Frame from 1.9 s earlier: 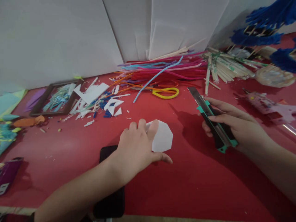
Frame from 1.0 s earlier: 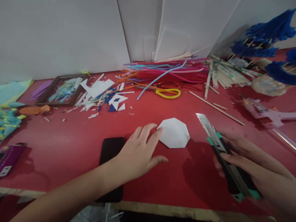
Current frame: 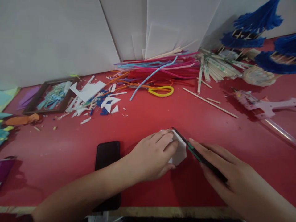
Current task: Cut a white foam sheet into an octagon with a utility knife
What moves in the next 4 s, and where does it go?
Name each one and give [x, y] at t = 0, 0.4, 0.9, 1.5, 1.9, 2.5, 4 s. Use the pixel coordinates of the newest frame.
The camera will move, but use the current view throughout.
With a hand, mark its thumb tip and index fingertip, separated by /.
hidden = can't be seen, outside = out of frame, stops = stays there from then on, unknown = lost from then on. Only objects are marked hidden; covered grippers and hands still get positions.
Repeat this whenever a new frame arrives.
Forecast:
green and black utility knife: [203, 158] [203, 158] [203, 161] [201, 162] [201, 161] [199, 161] [223, 181]
left hand: [173, 167]/[177, 143] [173, 167]/[177, 144] [172, 166]/[177, 146] [171, 166]/[177, 142] [172, 165]/[177, 143] [172, 164]/[177, 141] [168, 165]/[174, 129]
right hand: [204, 159]/[185, 141] [206, 160]/[186, 143] [207, 164]/[186, 146] [206, 163]/[185, 146] [205, 162]/[185, 145] [210, 174]/[180, 150] [227, 186]/[212, 157]

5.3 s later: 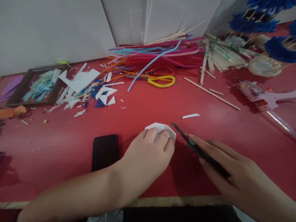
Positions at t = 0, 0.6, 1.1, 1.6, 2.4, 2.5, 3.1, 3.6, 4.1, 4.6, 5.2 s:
white foam octagon: [160, 139] [161, 139] [161, 140] [162, 140] [161, 140] [161, 140] [162, 140] [161, 140] [160, 141] [160, 141] [171, 147]
green and black utility knife: [203, 154] [199, 153] [199, 153] [199, 155] [198, 154] [195, 153] [198, 156] [207, 169] [202, 158] [205, 163] [208, 153]
short white foam sliver: hidden hidden hidden hidden hidden hidden hidden hidden [173, 132] [173, 132] [182, 125]
left hand: [163, 147]/[172, 136] [163, 149]/[171, 134] [163, 151]/[171, 135] [165, 157]/[170, 136] [164, 151]/[171, 136] [164, 150]/[172, 136] [164, 151]/[170, 135] [162, 153]/[173, 133] [165, 155]/[168, 138] [166, 158]/[170, 133] [158, 162]/[166, 137]
right hand: [205, 154]/[187, 138] [202, 152]/[183, 137] [201, 154]/[182, 137] [202, 154]/[182, 138] [203, 156]/[181, 138] [203, 155]/[180, 137] [203, 156]/[180, 138] [218, 175]/[195, 148] [205, 159]/[184, 141] [211, 164]/[188, 145] [213, 157]/[194, 139]

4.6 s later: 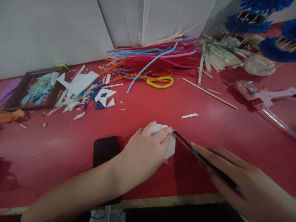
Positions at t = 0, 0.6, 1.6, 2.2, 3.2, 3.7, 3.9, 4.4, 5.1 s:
white foam octagon: [160, 142] [171, 147] [164, 146] [165, 148] [168, 145] [170, 141] [164, 144] stops
green and black utility knife: [205, 162] [207, 152] [204, 162] [212, 170] [218, 160] [204, 151] [213, 145] [200, 155] [201, 156]
short white foam sliver: [173, 132] [181, 125] [181, 125] [181, 125] [181, 125] [181, 125] [187, 123] [188, 121] [188, 121]
left hand: [167, 158]/[170, 134] [159, 162]/[166, 137] [159, 156]/[169, 155] [161, 157]/[172, 154] [156, 158]/[162, 139] [170, 155]/[175, 142] [166, 157]/[172, 147] [165, 149]/[172, 138] [163, 150]/[171, 139]
right hand: [211, 163]/[188, 144] [213, 156]/[193, 139] [210, 165]/[188, 145] [220, 174]/[197, 151] [224, 164]/[204, 141] [211, 154]/[192, 137] [218, 149]/[200, 134] [202, 156]/[184, 140] [205, 158]/[183, 142]

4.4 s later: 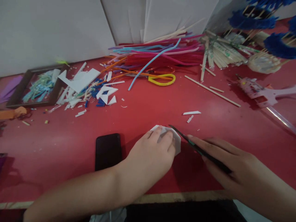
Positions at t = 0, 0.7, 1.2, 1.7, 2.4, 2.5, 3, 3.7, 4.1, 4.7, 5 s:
white foam octagon: [165, 142] [164, 141] [164, 140] [164, 140] [163, 140] [163, 141] [162, 141] [165, 132] [161, 131] [173, 139] [171, 145]
green and black utility knife: [202, 152] [202, 154] [200, 155] [197, 154] [210, 172] [214, 176] [218, 175] [220, 139] [212, 113] [234, 104] [240, 98]
thin white foam sliver: hidden hidden hidden hidden [179, 138] [183, 142] [183, 138] [195, 120] stops
left hand: [166, 146]/[173, 135] [164, 147]/[173, 136] [165, 148]/[173, 136] [166, 146]/[173, 136] [162, 149]/[172, 138] [160, 153]/[171, 136] [150, 150]/[165, 120] [148, 141]/[168, 120] [155, 145]/[149, 112] [171, 156]/[169, 120] [174, 166]/[178, 129]
right hand: [204, 154]/[185, 138] [206, 155]/[185, 139] [204, 157]/[183, 139] [203, 155]/[180, 139] [221, 180]/[201, 153] [225, 182]/[207, 155] [228, 187]/[215, 160] [218, 141]/[211, 121] [204, 108]/[202, 101] [227, 101]/[224, 91] [236, 93]/[234, 86]

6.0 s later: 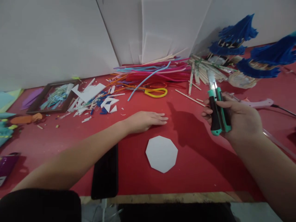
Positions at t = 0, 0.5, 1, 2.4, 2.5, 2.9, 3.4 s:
white foam octagon: [161, 154] [161, 154] [160, 143] stops
green and black utility knife: [216, 106] [209, 111] [208, 110] [185, 149] stops
left hand: [151, 122]/[166, 126] [140, 125]/[148, 121] [156, 151]/[162, 133] [168, 155]/[168, 137] [168, 155]/[168, 137] [169, 153]/[168, 136] [167, 151]/[168, 137]
right hand: [212, 104]/[213, 97] [205, 108]/[207, 101] [203, 108]/[207, 103] [191, 152]/[177, 138] [192, 153]/[177, 139] [192, 154]/[178, 139] [193, 157]/[176, 140]

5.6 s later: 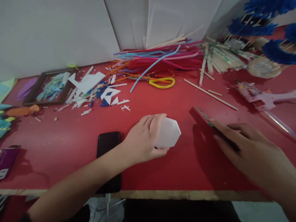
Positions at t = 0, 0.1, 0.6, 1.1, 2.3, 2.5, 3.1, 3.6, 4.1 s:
white foam octagon: [166, 133] [170, 132] [169, 117] [170, 112] [168, 114] [167, 114] [169, 116] stops
left hand: [165, 146]/[167, 118] [167, 146]/[170, 115] [170, 143]/[155, 101] [160, 115]/[153, 113] [168, 130]/[165, 123] [166, 129]/[165, 123] [170, 126]/[164, 127] [171, 129]/[164, 123] [166, 127]/[163, 120]

